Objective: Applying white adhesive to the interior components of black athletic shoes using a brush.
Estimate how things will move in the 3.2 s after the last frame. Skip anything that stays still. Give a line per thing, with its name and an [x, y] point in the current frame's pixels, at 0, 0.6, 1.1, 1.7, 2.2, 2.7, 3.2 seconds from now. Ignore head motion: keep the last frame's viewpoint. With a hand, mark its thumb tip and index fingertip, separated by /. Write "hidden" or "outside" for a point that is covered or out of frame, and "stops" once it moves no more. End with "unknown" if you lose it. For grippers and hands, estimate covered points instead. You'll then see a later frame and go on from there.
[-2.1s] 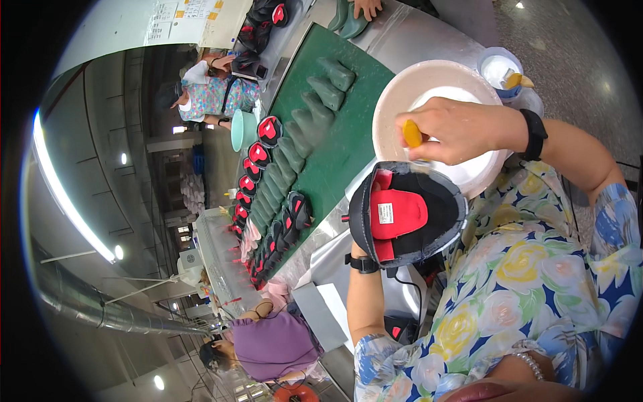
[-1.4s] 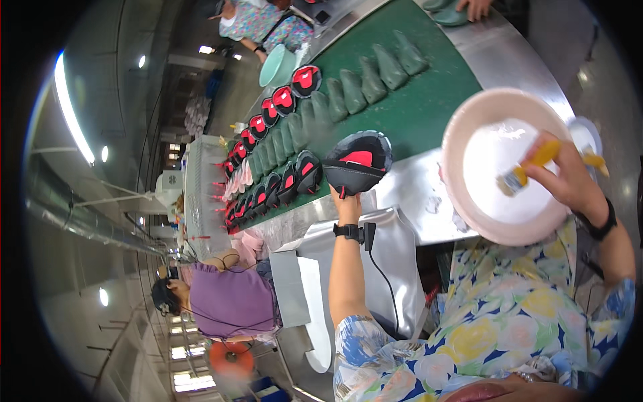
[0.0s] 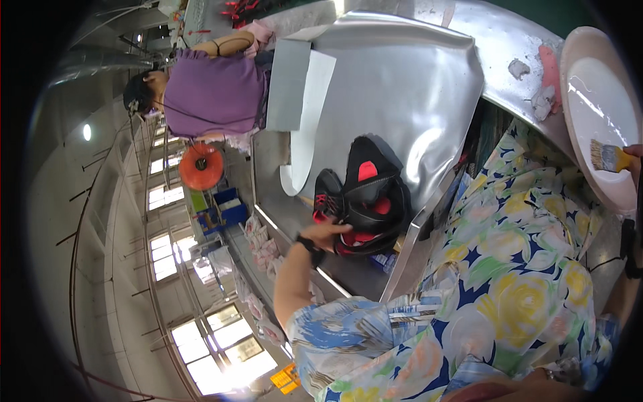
yellow-handled glue brush: hidden [619, 171] [625, 191] [631, 129] [606, 109] hidden hidden
black shoe upper with red lining: [370, 216] [348, 143] [370, 109] [284, 114] [471, 44] [569, 53] [581, 51]
black shoe upper with red lining: [372, 171] [375, 89] [428, 62] stops
left hand: [348, 227]/[341, 216] [317, 122]/[303, 101] [412, 109]/[413, 83] [267, 115]/[258, 93] [403, 19]/[416, 6] [536, 16]/[542, 1] [543, 20]/[541, 1]

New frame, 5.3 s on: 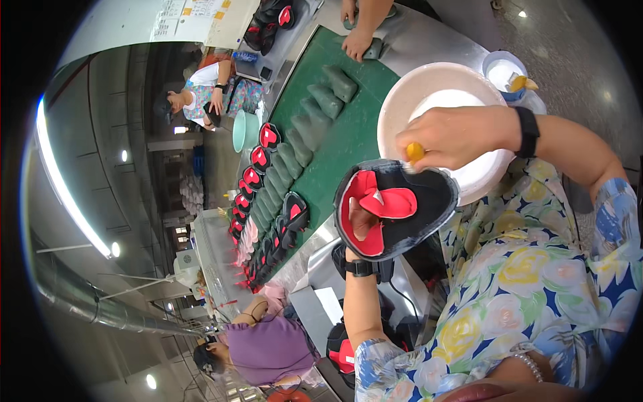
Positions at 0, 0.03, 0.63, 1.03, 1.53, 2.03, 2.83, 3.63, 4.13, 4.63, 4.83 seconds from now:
yellow-handled glue brush: [416, 156] [419, 155] [421, 120] [458, 121] [427, 127] [431, 119] [405, 120] [406, 161] [412, 205] [398, 159] [409, 154]
black shoe upper with red lining: [394, 208] [396, 209] [322, 193] [299, 200] [298, 209] stops
black shoe upper with red lining: [347, 261] [347, 261] [347, 261] [347, 261] [349, 261] [323, 250] [352, 174] hidden hidden hidden hidden
left hand: [374, 200]/[366, 179] [374, 200]/[366, 179] [320, 208]/[317, 202] [312, 206]/[300, 206] [366, 259]/[343, 250] [304, 251]/[300, 236] [342, 183]/[330, 169] unknown
right hand: [415, 173]/[411, 159] [421, 172]/[416, 160] [419, 123]/[423, 112] [456, 116]/[459, 107] [424, 133]/[430, 131] [429, 127]/[429, 115] [395, 122]/[405, 110] [416, 175]/[412, 166] [420, 198]/[408, 201] [401, 172]/[400, 157] [414, 166]/[415, 151]

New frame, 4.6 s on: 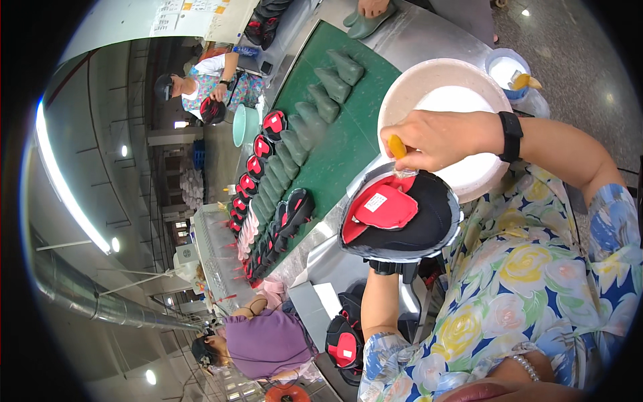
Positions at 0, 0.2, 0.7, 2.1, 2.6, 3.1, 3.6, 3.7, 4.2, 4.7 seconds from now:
yellow-handled glue brush: [400, 156] [412, 151] [423, 152] [460, 127] [448, 154] [423, 137] [438, 119] [426, 114] [407, 97] [411, 132]
black shoe upper with red lining: hidden hidden [371, 201] [298, 198] stops
black shoe upper with red lining: hidden hidden hidden [369, 307] [358, 241] [364, 234] [321, 251] [335, 234] hidden hidden
right hand: [403, 170]/[402, 154] [416, 164]/[417, 148] [430, 168]/[426, 156] [458, 122]/[453, 116] [447, 151]/[447, 144] [420, 143]/[422, 132] [438, 126]/[435, 116] [428, 121]/[425, 112] [400, 108]/[407, 92] [402, 130]/[414, 123]

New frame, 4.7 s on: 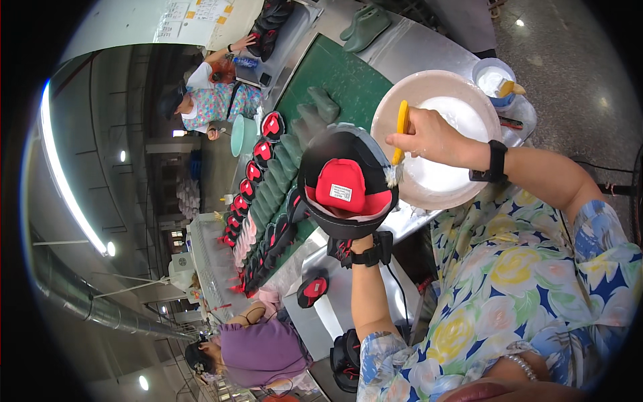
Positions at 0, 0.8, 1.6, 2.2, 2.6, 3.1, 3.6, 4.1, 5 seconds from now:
yellow-handled glue brush: [399, 141] [383, 208] [384, 161] [400, 149] [416, 144] [434, 128] [420, 154] [429, 132] [394, 138]
black shoe upper with red lining: hidden hidden [336, 271] [286, 231] [260, 213] [292, 219] stops
black shoe upper with red lining: [342, 250] [342, 250] [342, 250] [342, 250] [342, 250] [342, 250] [338, 243] [291, 256] [353, 202]
right hand: [390, 140]/[402, 133] [387, 223]/[380, 214] [388, 169]/[384, 155] [396, 156]/[405, 141] [410, 147]/[418, 138] [432, 132]/[435, 125] [424, 169]/[422, 156] [433, 140]/[431, 128] [385, 136]/[399, 130]

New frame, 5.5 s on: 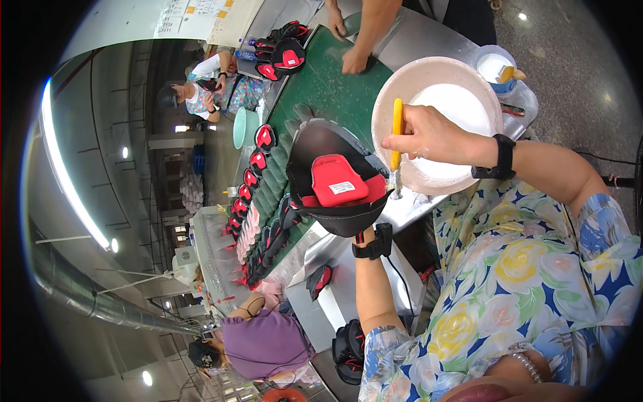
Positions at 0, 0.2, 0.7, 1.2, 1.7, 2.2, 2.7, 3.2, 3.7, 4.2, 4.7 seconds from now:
yellow-handled glue brush: [396, 144] [404, 130] [398, 171] [390, 159] [407, 140] [402, 137] [418, 132] [426, 135] [459, 115] [445, 89] [467, 88]
black shoe upper with red lining: [338, 179] [343, 177] [402, 205] [400, 207] [399, 202] [390, 201] [358, 188] [336, 186] [316, 180] [302, 188] [302, 188]
left hand: [327, 193]/[323, 174] [323, 188]/[325, 175] [379, 187]/[386, 171] [379, 196]/[381, 178] [358, 195]/[360, 178] [350, 197]/[348, 181] [333, 198]/[329, 183] [314, 207]/[314, 198] [319, 194]/[309, 191] [438, 236]/[448, 234] [453, 169]/[448, 163]
right hand: [388, 143]/[400, 137] [397, 140]/[398, 126] [403, 168]/[395, 163] [390, 172]/[386, 162] [407, 149]/[404, 140] [408, 152]/[403, 144] [417, 149]/[412, 135] [428, 146]/[425, 133] [465, 116]/[462, 107] [450, 86]/[447, 78] [470, 93]/[469, 83]

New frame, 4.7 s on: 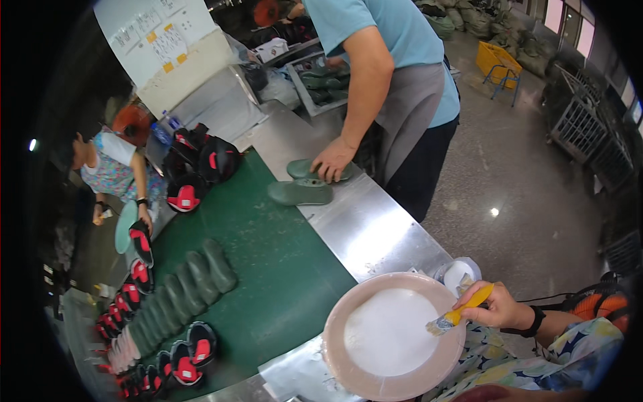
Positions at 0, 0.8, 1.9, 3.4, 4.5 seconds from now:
yellow-handled glue brush: [460, 310] [421, 327] [448, 329] [410, 352] [396, 360]
black shoe upper with red lining: hidden hidden outside outside [295, 377]
left hand: [378, 341]/[371, 334] [376, 327]/[370, 321] outside outside/[280, 390] [289, 400]/[266, 387]
right hand: [463, 316]/[462, 303] [424, 335]/[421, 321] [459, 320]/[452, 313] [410, 363]/[409, 349] [395, 366]/[398, 347]

